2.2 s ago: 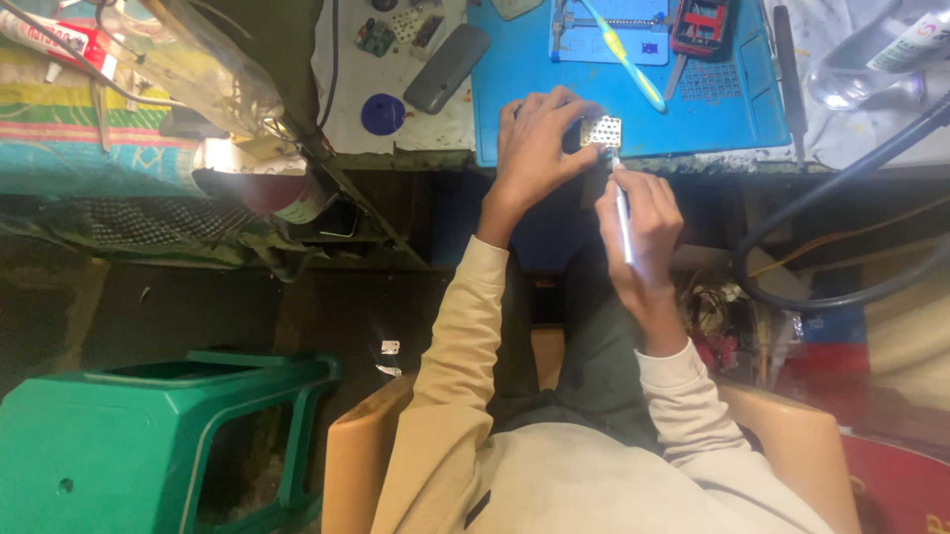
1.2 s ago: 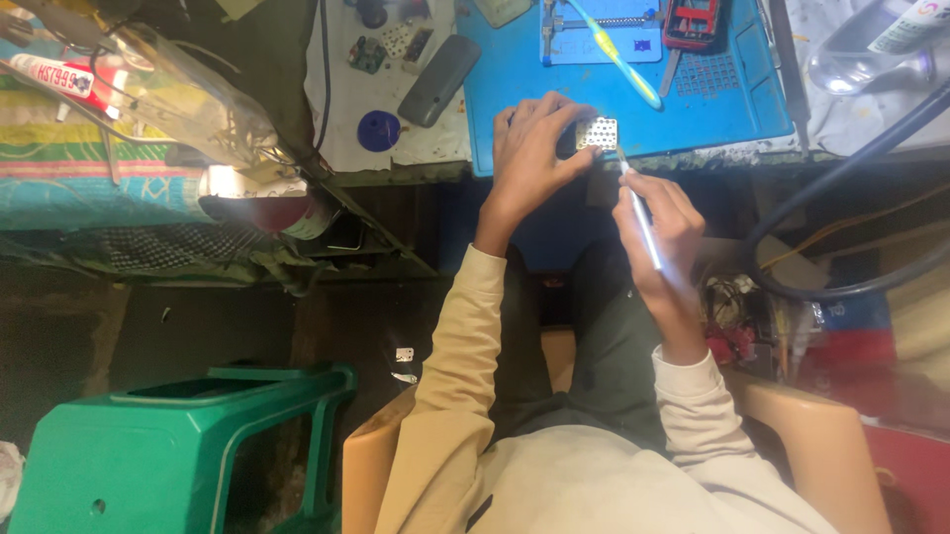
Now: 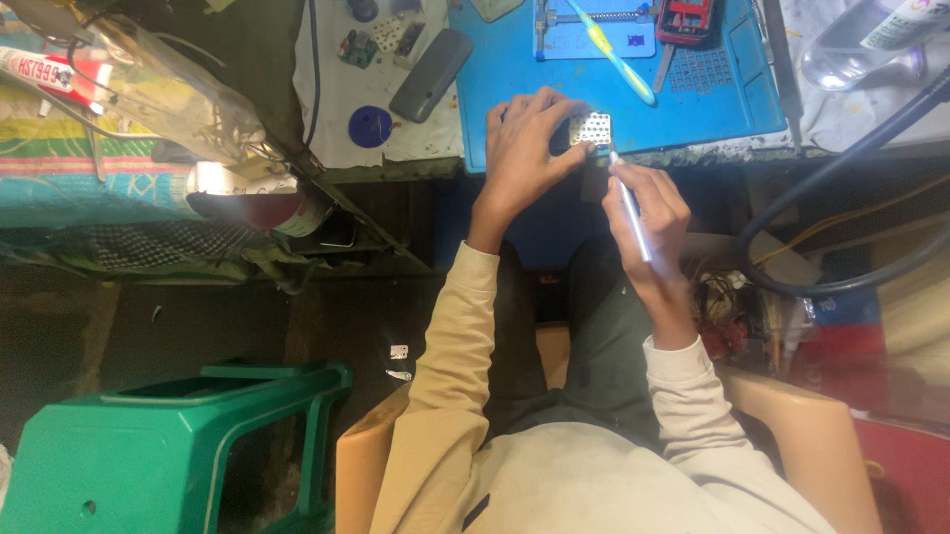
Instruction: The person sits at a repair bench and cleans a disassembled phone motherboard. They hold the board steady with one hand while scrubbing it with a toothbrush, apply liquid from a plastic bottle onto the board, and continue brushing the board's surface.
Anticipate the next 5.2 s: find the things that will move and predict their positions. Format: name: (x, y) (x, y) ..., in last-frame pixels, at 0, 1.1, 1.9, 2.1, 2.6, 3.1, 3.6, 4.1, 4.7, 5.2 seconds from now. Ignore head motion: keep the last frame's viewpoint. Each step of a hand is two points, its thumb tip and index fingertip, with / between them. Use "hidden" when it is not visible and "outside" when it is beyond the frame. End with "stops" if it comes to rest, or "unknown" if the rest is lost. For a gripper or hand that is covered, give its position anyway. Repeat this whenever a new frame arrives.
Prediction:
silver craft knife: (629, 206) (637, 198) (645, 196) (656, 193) (689, 156) (682, 181) (686, 191) stops
right hand: (613, 187)/(616, 167) (613, 170)/(617, 155) (622, 175)/(627, 162) (631, 175)/(635, 161) (663, 149)/(645, 143) (666, 173)/(669, 166) (672, 184)/(674, 177) stops

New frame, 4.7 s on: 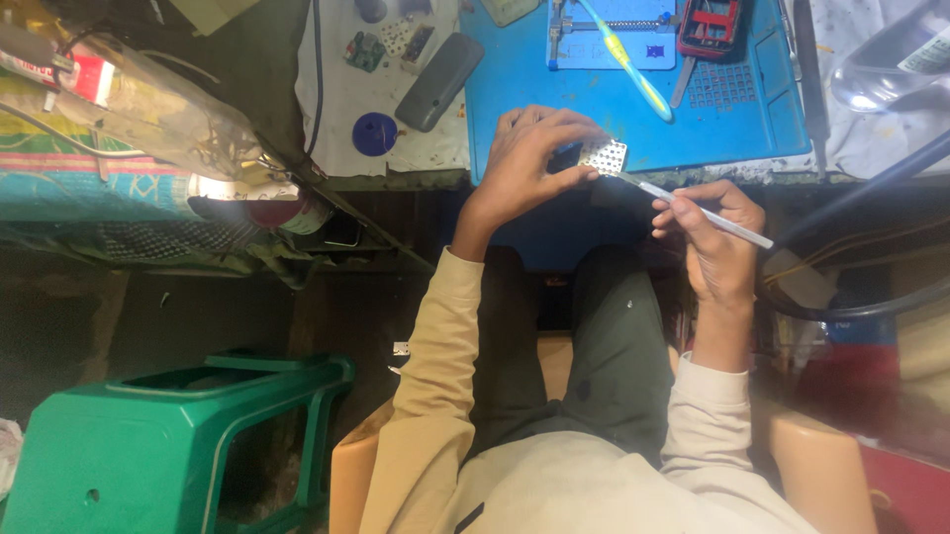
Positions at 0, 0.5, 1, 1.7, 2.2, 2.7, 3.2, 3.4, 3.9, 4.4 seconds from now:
silver craft knife: (695, 211) (696, 212) (697, 212) (687, 204) (692, 200) (690, 187) (682, 185) stops
right hand: (679, 202)/(682, 194) (680, 205)/(683, 196) (681, 205)/(684, 197) (671, 196)/(673, 189) (674, 188)/(677, 183) (673, 180)/(674, 176) (662, 176)/(662, 175) (661, 176)/(661, 174) (657, 177)/(657, 175) (681, 201)/(666, 175)

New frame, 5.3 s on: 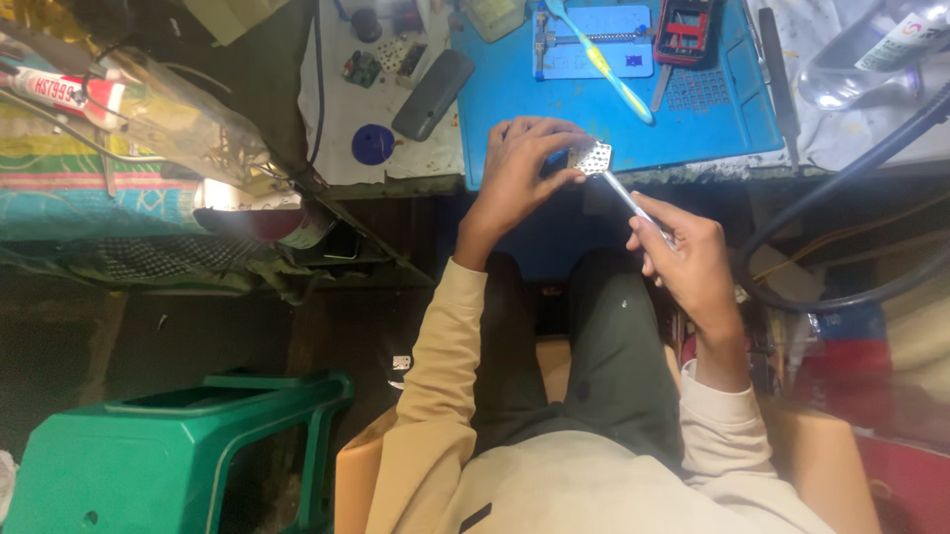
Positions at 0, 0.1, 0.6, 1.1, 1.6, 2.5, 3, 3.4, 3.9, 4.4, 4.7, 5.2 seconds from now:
white keypad dome sheet: (591, 157) (592, 157) (591, 152) (591, 145) (589, 138) (592, 137) (601, 124) (655, 99) (617, 173) (619, 225) (624, 227) (609, 256)
silver craft knife: (635, 206) (635, 205) (635, 167) (683, 183) (588, 100) (619, 107) (633, 94) (695, 70) (645, 130) (650, 168) (665, 170) (638, 231)
left hand: (582, 178)/(588, 138) (584, 178)/(589, 140) (591, 171)/(583, 155) (583, 150)/(579, 141) (579, 141)/(572, 134) (592, 173)/(582, 133) (594, 175)/(582, 125) (591, 178)/(586, 135) (575, 179)/(571, 139) (610, 232)/(609, 232) (611, 240)/(615, 234) (594, 261)/(602, 255)
right hand: (635, 223)/(629, 195) (635, 221)/(627, 196) (633, 169)/(641, 172) (702, 196)/(690, 179) (590, 144)/(592, 125) (605, 126)/(607, 121) (614, 118)/(617, 119) (668, 100)/(669, 102) (631, 174)/(639, 166) (656, 215)/(648, 210) (657, 219)/(650, 218) (635, 256)/(629, 248)

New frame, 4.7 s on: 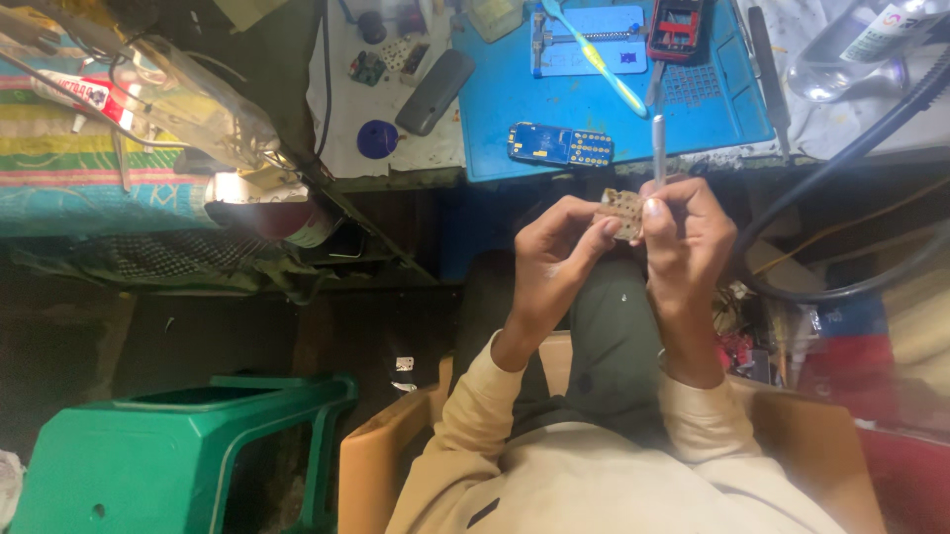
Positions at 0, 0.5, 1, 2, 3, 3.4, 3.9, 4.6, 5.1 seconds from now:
white keypad dome sheet: (620, 214) (607, 245) (608, 249) (602, 262) hidden hidden hidden hidden hidden
silver craft knife: (659, 157) (636, 221) (630, 210) (648, 225) (772, 251) (626, 202) (608, 185) (604, 179) (639, 175)
left hand: (609, 226)/(612, 220) (593, 250)/(600, 245) (594, 254)/(600, 247) (586, 265)/(589, 260) (565, 169)/(554, 127) (568, 169)/(558, 129) (569, 167)/(560, 128) (570, 166)/(559, 126) (570, 163)/(552, 115)
right hand: (652, 205)/(646, 205) (633, 245)/(627, 238) (635, 247)/(631, 246) (649, 261)/(646, 254) (770, 285)/(781, 255) (628, 222)/(622, 193) (625, 221)/(615, 188) (619, 212)/(611, 185) (634, 191)/(636, 163)

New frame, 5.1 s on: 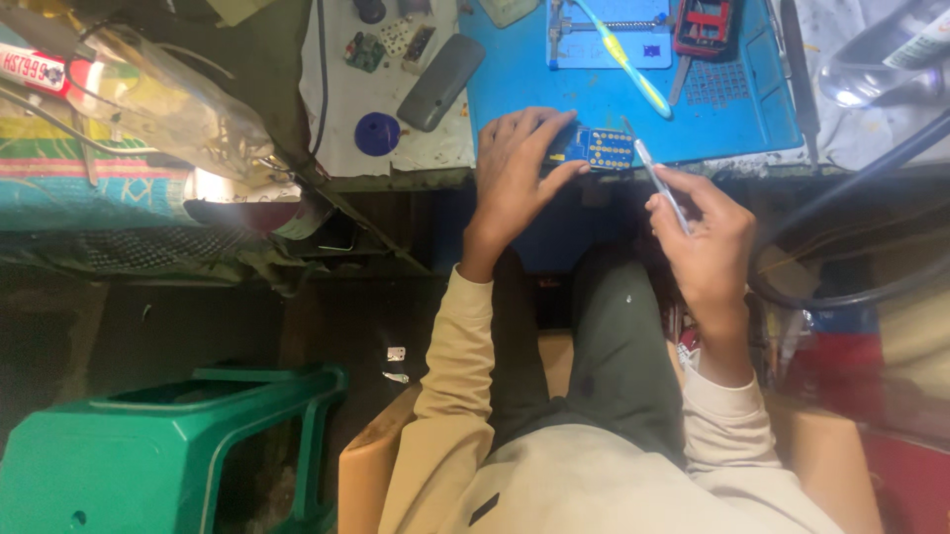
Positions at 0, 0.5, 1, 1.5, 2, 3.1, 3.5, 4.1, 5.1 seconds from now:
blue phone motherboard: (580, 147) (577, 147) (577, 147) (574, 136) (571, 137) (590, 106) (567, 128) (561, 135) (561, 135)
silver craft knife: (659, 182) (654, 241) (677, 206) (636, 158) (618, 151) (664, 295) (696, 281) (747, 283) (600, 83)
clear plastic bottle: (892, 59) (892, 59) (892, 59) (892, 59) (892, 59) (892, 59) (892, 59) (892, 59) (923, 32)
left hand: (584, 165)/(567, 112) (602, 187)/(602, 168) (496, 235)/(494, 219) (587, 176)/(567, 132) (587, 173)/(567, 133) (598, 103)/(573, 96) (570, 94)/(559, 103) (454, 271)/(417, 231) (458, 287)/(466, 293)
right hand: (653, 199)/(657, 169) (650, 259)/(664, 234) (676, 220)/(680, 196) (647, 188)/(641, 161) (626, 176)/(622, 150) (660, 312)/(663, 289) (691, 298)/(696, 276) (734, 308)/(747, 286) outside

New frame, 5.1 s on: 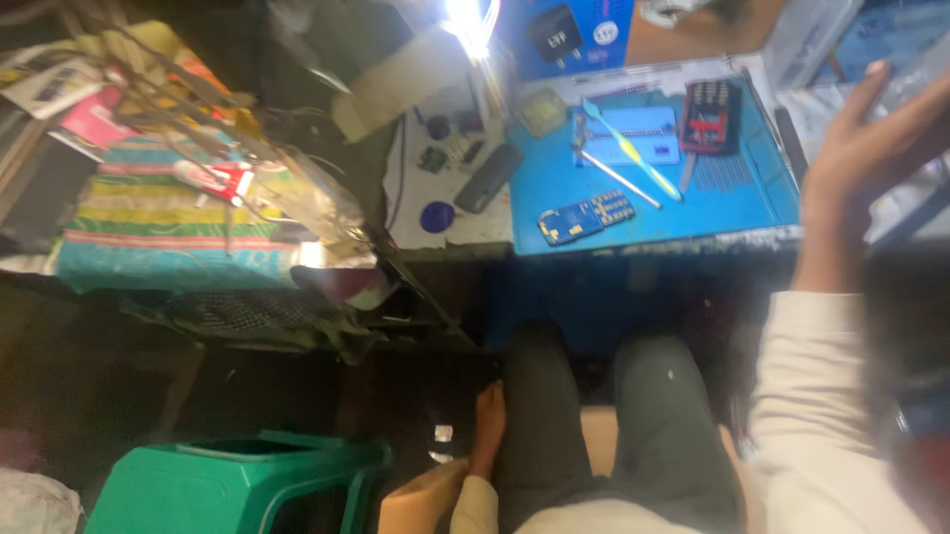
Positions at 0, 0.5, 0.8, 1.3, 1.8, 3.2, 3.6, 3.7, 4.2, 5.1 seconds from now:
blue and yellow toothbrush: (631, 150) (631, 150) (631, 150) (631, 150) (631, 150) (631, 150) (631, 150) (631, 150) (676, 173) (660, 245)
clear plastic bottle: (913, 126) (810, 231) (750, 292) (651, 393) (683, 338) (882, 172) (839, 137) (828, 145) stops
left hand: (503, 356)/(511, 364) (506, 355)/(512, 365) (508, 363)/(500, 355) (678, 448)/(656, 356) (601, 261)/(558, 211) (601, 234)/(571, 203) (604, 231)/(576, 200) (605, 231)/(579, 198) stops

